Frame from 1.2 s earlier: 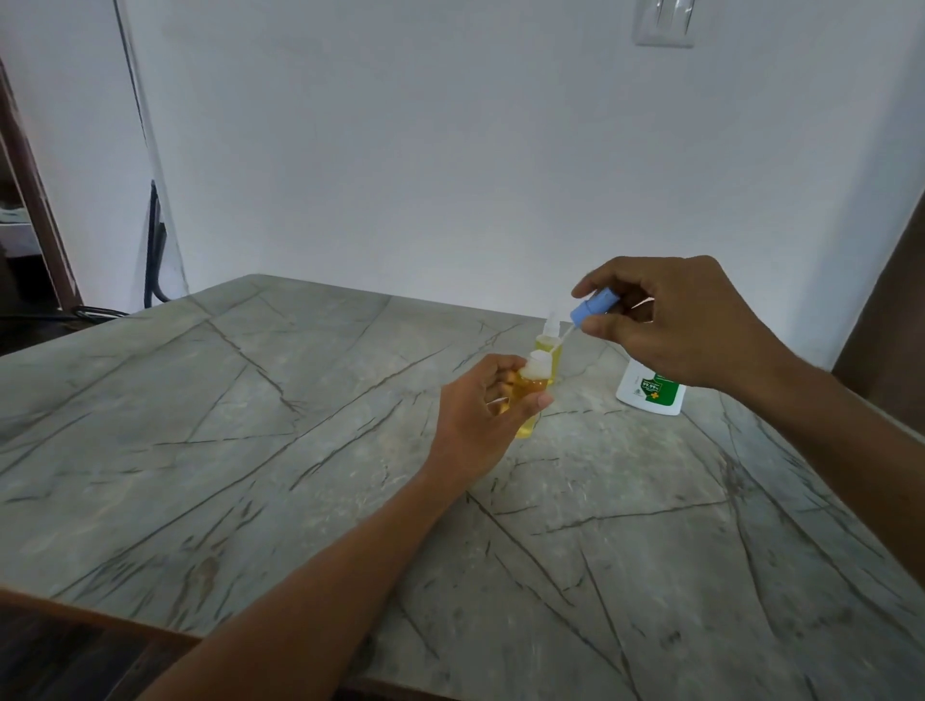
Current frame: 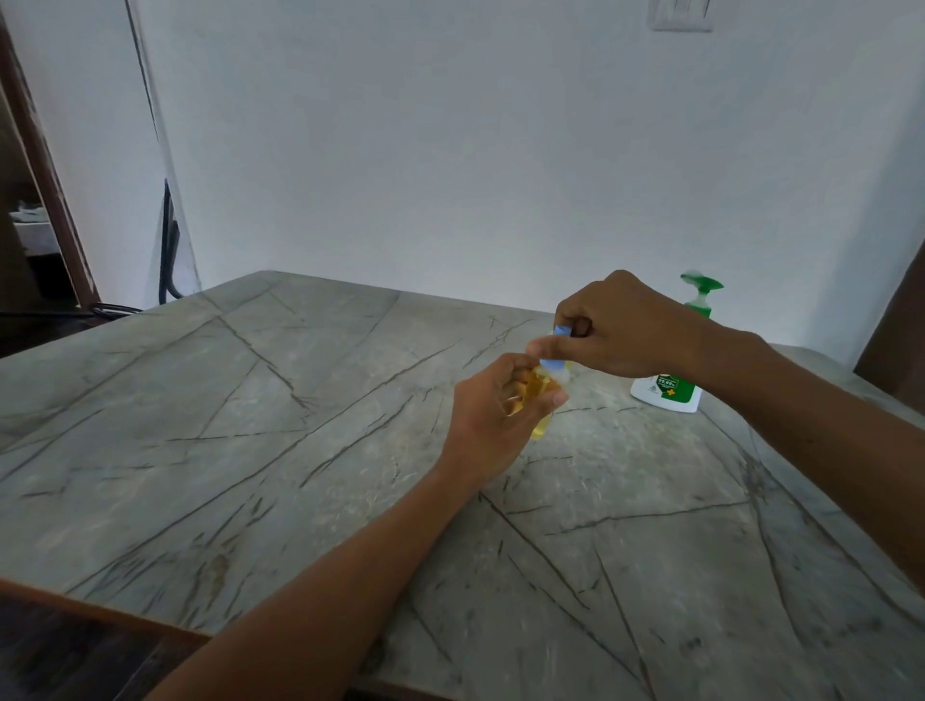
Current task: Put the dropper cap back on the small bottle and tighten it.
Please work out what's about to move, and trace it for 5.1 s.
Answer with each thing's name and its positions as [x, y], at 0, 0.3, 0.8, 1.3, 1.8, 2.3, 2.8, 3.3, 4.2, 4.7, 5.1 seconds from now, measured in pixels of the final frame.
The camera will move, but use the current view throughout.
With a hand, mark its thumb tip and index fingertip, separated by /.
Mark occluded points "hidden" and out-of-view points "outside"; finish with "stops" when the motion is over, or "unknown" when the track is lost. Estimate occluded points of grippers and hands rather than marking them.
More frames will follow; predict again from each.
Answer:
small bottle of yellow liquid: [542, 402] [541, 400] [541, 398] [540, 400] [538, 395] [537, 394] [538, 394] [522, 387] [515, 368] [494, 334] [479, 343]
blue dropper cap: [556, 347] [553, 345] [549, 343] [549, 344] [543, 340] [543, 343] [543, 341] [530, 335] [522, 322] [497, 295] [483, 306]
left hand: [560, 387]/[539, 357] [558, 386]/[537, 357] [557, 383]/[533, 354] [554, 381]/[533, 362] [553, 379]/[530, 361] [552, 379]/[533, 356] [553, 376]/[533, 353] [541, 369]/[523, 347] [531, 363]/[518, 350] [504, 328]/[497, 325] [488, 337]/[479, 330]
right hand: [528, 345]/[565, 348] [546, 353]/[539, 343] [540, 352]/[536, 339] [529, 355]/[541, 345] [519, 345]/[540, 340] [517, 345]/[532, 335] [519, 346]/[536, 345] [503, 335]/[528, 344] [610, 432]/[616, 425] [620, 466]/[619, 454] [618, 471]/[615, 457]

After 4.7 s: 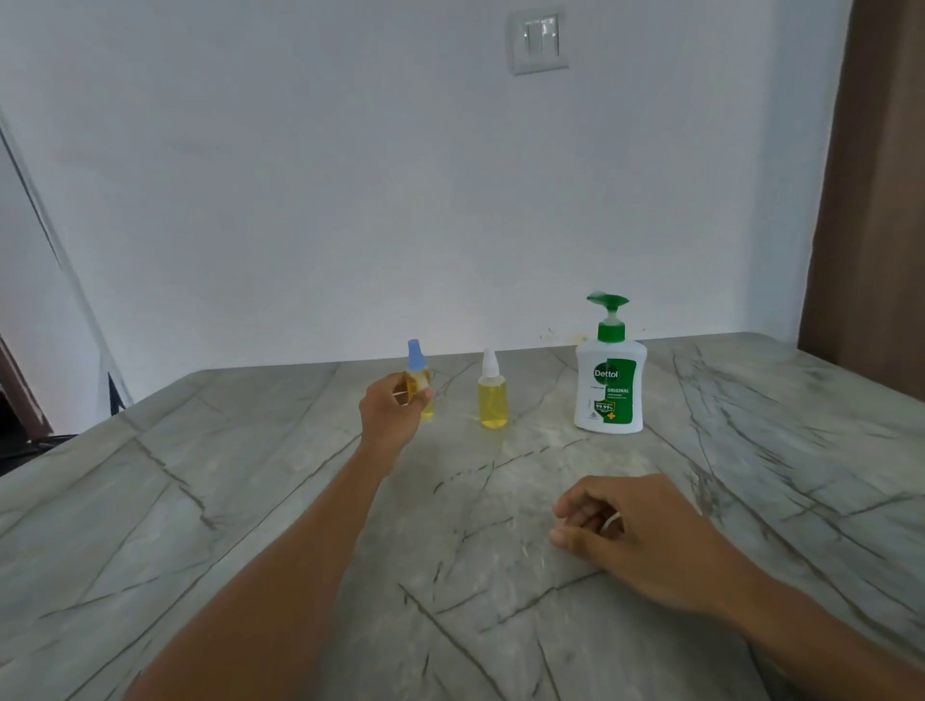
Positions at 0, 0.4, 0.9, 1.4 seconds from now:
small bottle of yellow liquid: [421, 395] [410, 406] stops
blue dropper cap: [415, 354] [405, 367] stops
left hand: [429, 387]/[422, 385] [416, 399]/[408, 392] [419, 406]/[403, 395] [418, 408]/[401, 396]
right hand: [552, 526]/[553, 509] [550, 531]/[549, 513] [611, 410]/[659, 366] [600, 402]/[599, 377]

